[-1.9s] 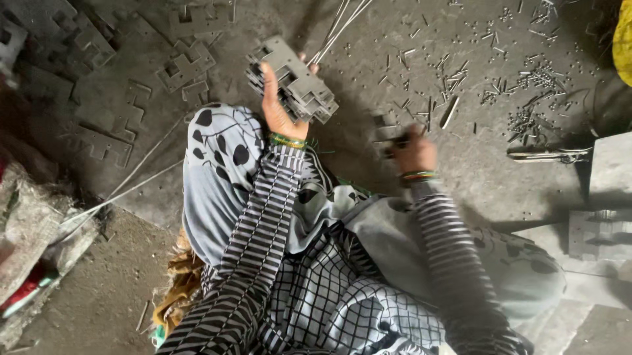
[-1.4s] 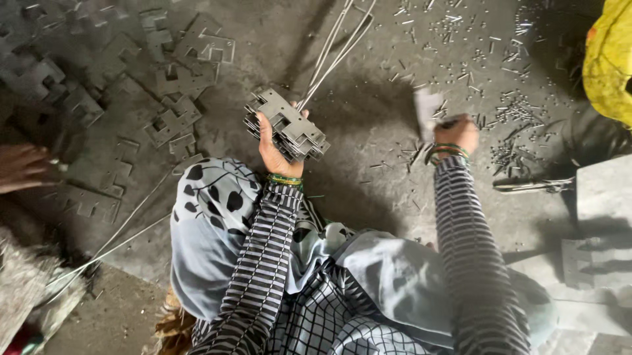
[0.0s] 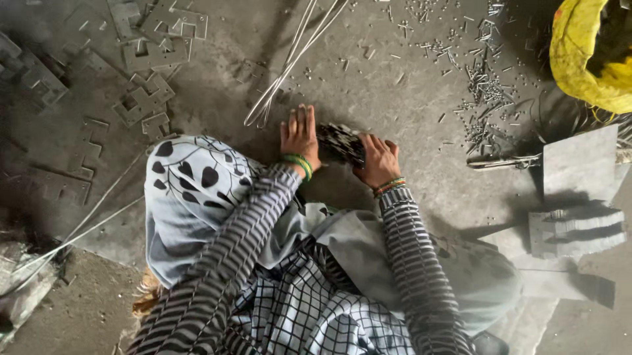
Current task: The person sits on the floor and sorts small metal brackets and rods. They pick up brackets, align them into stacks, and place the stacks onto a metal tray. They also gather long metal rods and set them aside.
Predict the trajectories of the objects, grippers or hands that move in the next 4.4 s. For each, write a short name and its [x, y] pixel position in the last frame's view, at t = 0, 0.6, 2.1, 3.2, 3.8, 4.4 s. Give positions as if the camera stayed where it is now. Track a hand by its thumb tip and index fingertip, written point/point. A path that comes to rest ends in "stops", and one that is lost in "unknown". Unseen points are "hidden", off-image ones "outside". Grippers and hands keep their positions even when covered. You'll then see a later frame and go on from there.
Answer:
stack of notched metal brackets: [341, 144] [347, 141] [532, 234] hidden hidden hidden
long hooked wire rod: [301, 51] [301, 51] hidden outside outside [296, 52]
short hooked wire rod: [291, 54] [291, 54] hidden [280, 10] outside outside
left hand: [327, 162]/[309, 109] [324, 147]/[336, 118] [500, 232]/[542, 203] [239, 77]/[237, 77] [241, 54]/[240, 60] [244, 70]/[234, 75]
right hand: [356, 168]/[361, 135] [336, 155]/[373, 127] [508, 243]/[558, 248] [331, 170]/[331, 152] [295, 148]/[294, 135] [295, 119]/[293, 113]

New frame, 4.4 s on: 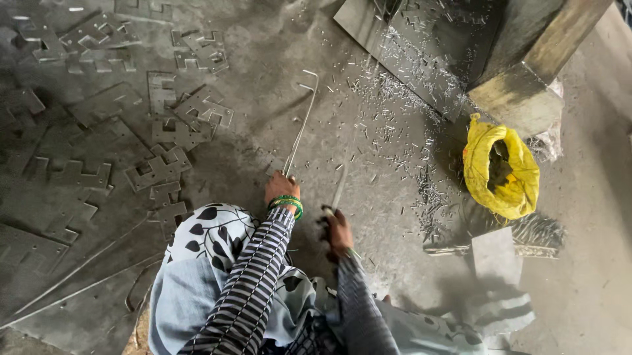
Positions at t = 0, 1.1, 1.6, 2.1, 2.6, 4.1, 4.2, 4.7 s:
long hooked wire rod: [346, 168] [404, 175] [450, 69] [433, 31] [396, 136] [423, 106] [423, 111] [479, 24]
short hooked wire rod: [303, 126] [303, 142] stops
left hand: [295, 173]/[283, 176] [313, 239]/[313, 192] [311, 219]/[312, 194] [310, 223]/[310, 203] [316, 217]/[315, 200] stops
right hand: [328, 213]/[323, 207] [392, 308]/[397, 289] [435, 124]/[437, 109] [432, 71]/[435, 75] [379, 265]/[379, 258] [406, 191]/[407, 182] [392, 221]/[399, 212] [470, 54]/[476, 59]

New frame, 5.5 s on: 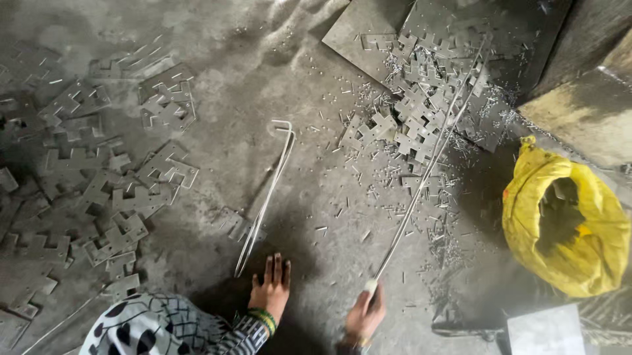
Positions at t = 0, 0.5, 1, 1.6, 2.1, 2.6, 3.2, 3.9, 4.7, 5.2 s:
long hooked wire rod: [434, 158] outside [407, 156] [480, 143] [435, 314] [471, 241] [408, 330] [431, 249] [435, 313] outside
left hand: [282, 287]/[286, 263] [282, 275]/[283, 257] [285, 276]/[288, 257] [292, 266]/[295, 248] [293, 262]/[294, 246] [295, 316]/[301, 294] [312, 315]/[314, 296] [309, 317]/[309, 301] [312, 310]/[312, 294] [319, 314]/[317, 296]
right hand: [370, 284]/[378, 275] [471, 39]/[471, 38] [374, 245]/[369, 239] [445, 235]/[451, 221] outside outside outside outside outside outside

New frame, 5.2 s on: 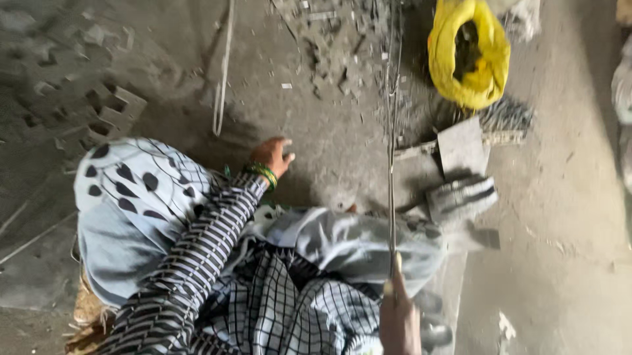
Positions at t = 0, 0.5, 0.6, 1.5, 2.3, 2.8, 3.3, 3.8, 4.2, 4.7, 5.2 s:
long hooked wire rod: [392, 138] [388, 124] [366, 114] [255, 22] [246, 33] stops
short hooked wire rod: [225, 64] [225, 64] [225, 64] [204, 23] outside [331, 56] outside outside [359, 27] [365, 64] [413, 67]
left hand: [292, 157]/[287, 143] [297, 154]/[291, 137] [292, 155]/[287, 136] [202, 68]/[190, 57] [255, 132]/[248, 114] [259, 133]/[234, 109] [266, 128]/[257, 110] [268, 135]/[258, 118] [265, 135]/[257, 119] [265, 140]/[257, 124] [262, 140]/[256, 123]
right hand: [390, 282]/[397, 264] [380, 268]/[388, 244] [369, 240]/[377, 214] [232, 109]/[241, 96] [318, 33]/[319, 16] [353, 119]/[351, 99] [364, 23]/[368, 17] outside [359, 87]/[361, 77] [357, 116]/[360, 103] [396, 117]/[398, 110]

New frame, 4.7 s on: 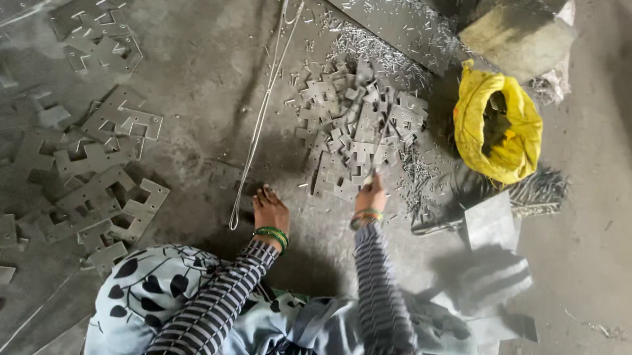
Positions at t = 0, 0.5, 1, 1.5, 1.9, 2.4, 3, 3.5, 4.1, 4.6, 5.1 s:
short hooked wire rod: [382, 133] [431, 139] [377, 185] [316, 212] [243, 181] [259, 199] stops
left hand: [278, 206]/[271, 189] [274, 206]/[270, 188] [272, 202]/[267, 186] [313, 308]/[313, 290] outside/[296, 348] [323, 322]/[316, 290] [314, 345]/[324, 317] [239, 292]/[252, 266] [291, 311]/[310, 320] outside [345, 265]/[344, 252]
right hand: [371, 183]/[375, 169] [412, 186]/[414, 178] [354, 229]/[363, 215] [329, 250]/[336, 234] [246, 217]/[252, 197] [314, 249]/[305, 227] [348, 234]/[345, 220] [357, 260]/[357, 247] [377, 267]/[375, 259] [360, 270]/[368, 259] [372, 257]/[377, 236]

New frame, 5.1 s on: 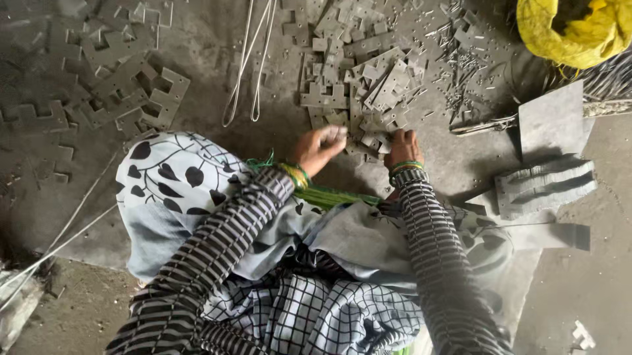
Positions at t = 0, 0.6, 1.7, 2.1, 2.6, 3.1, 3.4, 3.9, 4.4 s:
notched metal bracket: [375, 140] [350, 139] [316, 119] [323, 130] [310, 111] [290, 106] [296, 108] [292, 109] [298, 105]
notched metal bracket: hidden hidden [384, 134] [354, 128] [313, 112] [292, 106] [297, 107] [292, 109] [300, 105]
notched metal bracket: hidden hidden hidden hidden hidden [353, 90] [301, 104] [295, 109] [303, 105]
notched metal bracket: hidden hidden hidden hidden hidden hidden [368, 63] [334, 112] [313, 115]
left hand: [347, 138]/[348, 127] [317, 102]/[325, 108] [315, 102]/[331, 108] [326, 110]/[329, 129] [312, 97]/[326, 112] [293, 94]/[302, 108] [295, 98]/[321, 111] [292, 97]/[309, 105] [298, 97]/[312, 100]
right hand: [390, 156]/[398, 133] [377, 131]/[376, 123] [383, 140]/[396, 130] [359, 137]/[359, 122] [372, 115]/[370, 100] [347, 106]/[356, 103] [367, 95]/[374, 72] [351, 107]/[351, 103] [385, 77]/[387, 56]

